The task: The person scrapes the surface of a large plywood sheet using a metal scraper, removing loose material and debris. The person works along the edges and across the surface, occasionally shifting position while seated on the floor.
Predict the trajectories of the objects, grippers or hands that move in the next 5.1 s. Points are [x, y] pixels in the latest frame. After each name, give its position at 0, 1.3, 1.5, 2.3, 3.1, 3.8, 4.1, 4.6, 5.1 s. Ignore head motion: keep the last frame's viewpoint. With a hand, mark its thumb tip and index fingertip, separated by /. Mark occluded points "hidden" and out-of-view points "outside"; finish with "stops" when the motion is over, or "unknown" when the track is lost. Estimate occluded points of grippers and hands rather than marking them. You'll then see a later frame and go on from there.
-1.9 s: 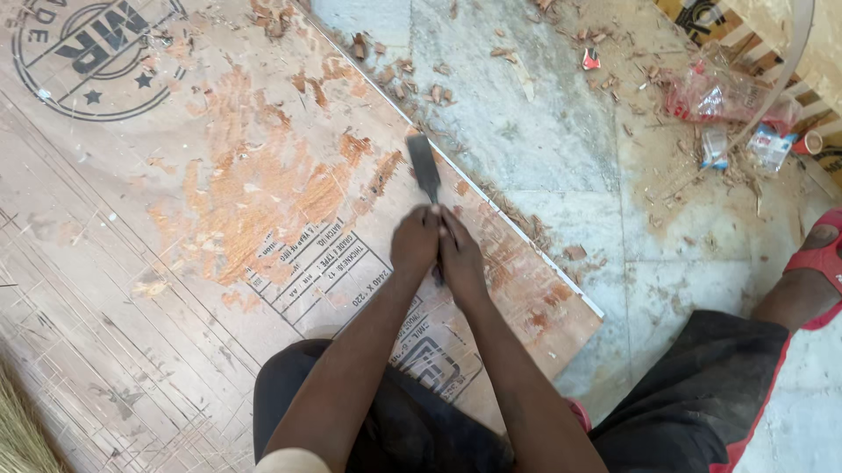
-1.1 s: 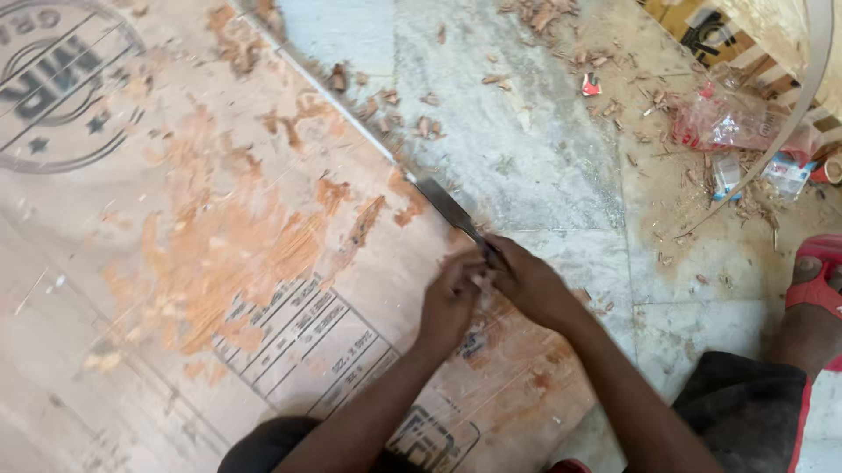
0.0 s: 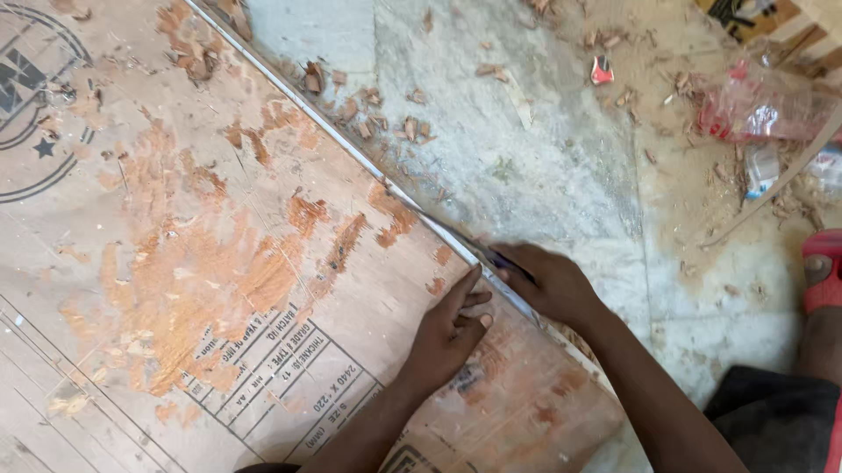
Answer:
flat metal chisel scraper: [467, 242] [452, 234] [417, 201] [351, 224] [356, 240] [347, 221] [344, 222] [340, 213] [351, 211]
left hand: [489, 317]/[478, 264] [462, 295]/[448, 247] [453, 289]/[439, 245] [386, 254]/[376, 231] [369, 252]/[395, 261] [366, 246]/[383, 256] [360, 244]/[382, 253] [361, 236]/[382, 245] [359, 232]/[381, 233]
right hand: [499, 271]/[490, 244] [480, 261]/[473, 232] [454, 240]/[445, 210] [394, 294]/[382, 243] [371, 294]/[372, 262] [377, 291]/[374, 255] [375, 287]/[373, 253] [373, 277]/[371, 245] [364, 268]/[364, 236]

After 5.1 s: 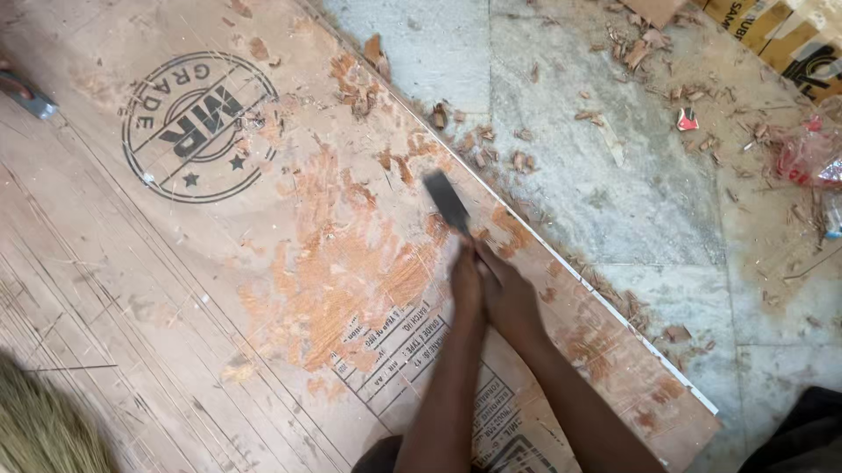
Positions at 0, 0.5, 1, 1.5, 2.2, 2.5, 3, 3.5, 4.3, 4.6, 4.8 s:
flat metal chisel scraper: [462, 226] [449, 230] [448, 228] [458, 225] [444, 218] [443, 212] [446, 212] [446, 212] [444, 215] [444, 202] [472, 235]
left hand: [461, 246]/[479, 248] [456, 242]/[476, 248] [446, 236]/[466, 241] [459, 243]/[483, 247] [452, 254]/[451, 232] [450, 256]/[448, 235] [449, 251]/[447, 231] [447, 250]/[446, 231] [444, 238]/[443, 220] [453, 240]/[452, 217] [496, 262]/[469, 238]
right hand: [480, 270]/[476, 246] [479, 268]/[475, 242] [464, 259]/[458, 231] [472, 266]/[471, 239] [462, 262]/[460, 237] [459, 261]/[457, 237] [464, 263]/[458, 235] [458, 260]/[455, 233] [451, 247]/[448, 220] [459, 254]/[458, 227] [486, 265]/[481, 242]

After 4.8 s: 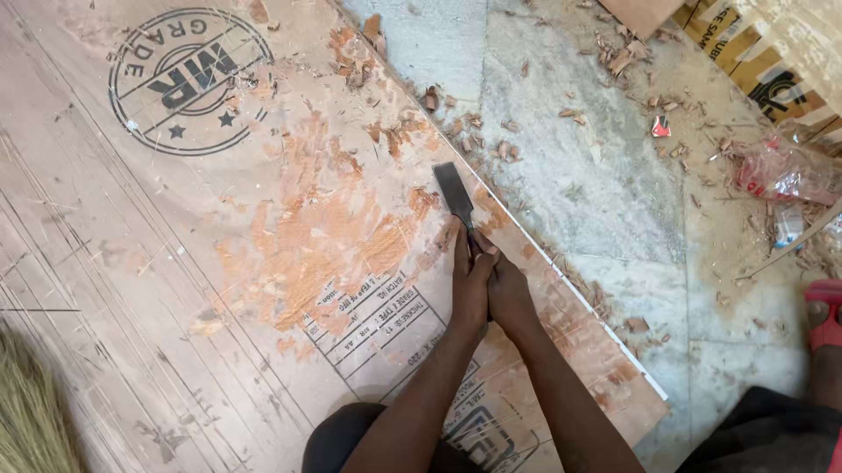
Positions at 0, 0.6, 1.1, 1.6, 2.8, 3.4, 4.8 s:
flat metal chisel scraper: [464, 215] [460, 215] [415, 206] [401, 201] [377, 198] [382, 190] [391, 175]
left hand: [485, 242]/[461, 220] [472, 239]/[458, 215] [423, 249]/[416, 226] [408, 248]/[404, 227] [380, 235]/[378, 214] [381, 221]/[380, 199] [396, 196]/[390, 173]
right hand: [476, 245]/[472, 224] [475, 244]/[472, 218] [428, 257]/[425, 232] [414, 255]/[415, 232] [384, 247]/[387, 219] [384, 229]/[389, 202] [397, 200]/[400, 172]

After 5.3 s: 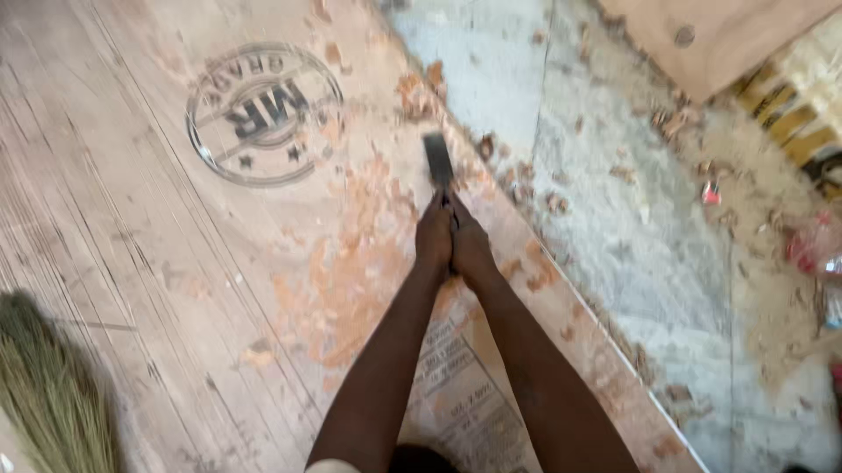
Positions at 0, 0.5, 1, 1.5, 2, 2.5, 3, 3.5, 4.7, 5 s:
flat metal chisel scraper: [443, 181] [446, 205] [435, 216] [429, 203] [422, 162] [439, 166] [461, 195] [503, 221] [608, 431] [597, 351]
left hand: [447, 226]/[443, 205] [450, 227]/[443, 207] [450, 251]/[437, 226] [448, 241]/[431, 208] [437, 190]/[424, 164] [450, 215]/[441, 192] [479, 226]/[459, 202] [511, 262]/[486, 241] outside/[630, 454] [603, 411]/[611, 375]
right hand: [455, 237]/[454, 218] [454, 234]/[453, 207] [459, 253]/[448, 238] [443, 235]/[439, 214] [435, 189]/[432, 173] [459, 212]/[452, 204] [471, 227]/[471, 204] [523, 254]/[508, 247] outside/[614, 458] [608, 421]/[608, 390]

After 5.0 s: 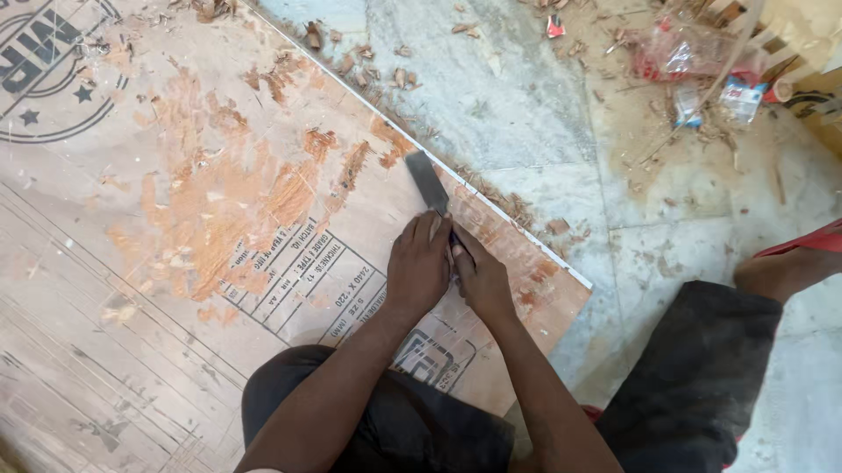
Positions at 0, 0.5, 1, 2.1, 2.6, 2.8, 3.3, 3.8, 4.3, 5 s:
flat metal chisel scraper: [438, 206] [448, 226] [451, 221] [452, 214] [451, 207] [451, 205] [517, 323] [512, 325] [547, 355] [573, 346]
left hand: [450, 258]/[450, 223] [450, 262]/[455, 226] [454, 262]/[458, 228] [452, 267]/[456, 228] [454, 262]/[456, 225] [451, 261]/[458, 228] [512, 358]/[503, 360] [509, 334]/[499, 331] [538, 384]/[523, 378] [564, 374]/[543, 373]
right hand: [462, 267]/[462, 242] [462, 256]/[465, 235] [463, 256]/[467, 235] [463, 256]/[466, 232] [464, 261]/[466, 238] [458, 249]/[462, 221] [511, 380]/[513, 370] [510, 346]/[506, 355] [528, 396]/[514, 406] [555, 394]/[531, 402]

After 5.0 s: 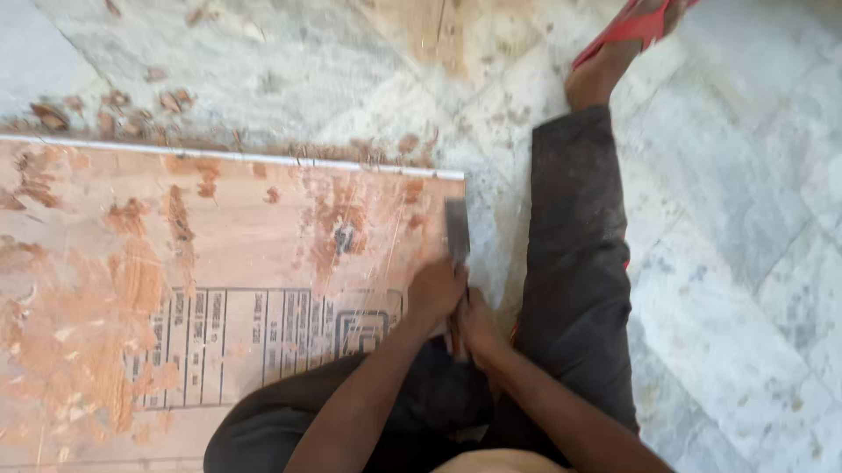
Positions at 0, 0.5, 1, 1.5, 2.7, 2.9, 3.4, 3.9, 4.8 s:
flat metal chisel scraper: [459, 256] [435, 286] [346, 339] [286, 371] [198, 382] [215, 386] [202, 390] [200, 408] [214, 385]
left hand: [464, 283]/[451, 291] [450, 292]/[441, 307] [382, 370]/[380, 349] [324, 379]/[321, 369] [255, 390]/[253, 381] [253, 385]/[249, 375] [244, 372]/[241, 368] [246, 390]/[245, 385] outside
right hand: [460, 305]/[449, 323] [453, 321]/[460, 320] [403, 387]/[387, 348] [332, 405]/[321, 379] [278, 414]/[274, 394] [274, 416]/[263, 394] [250, 422]/[238, 397] [263, 422]/[248, 408] [257, 391]/[266, 360]

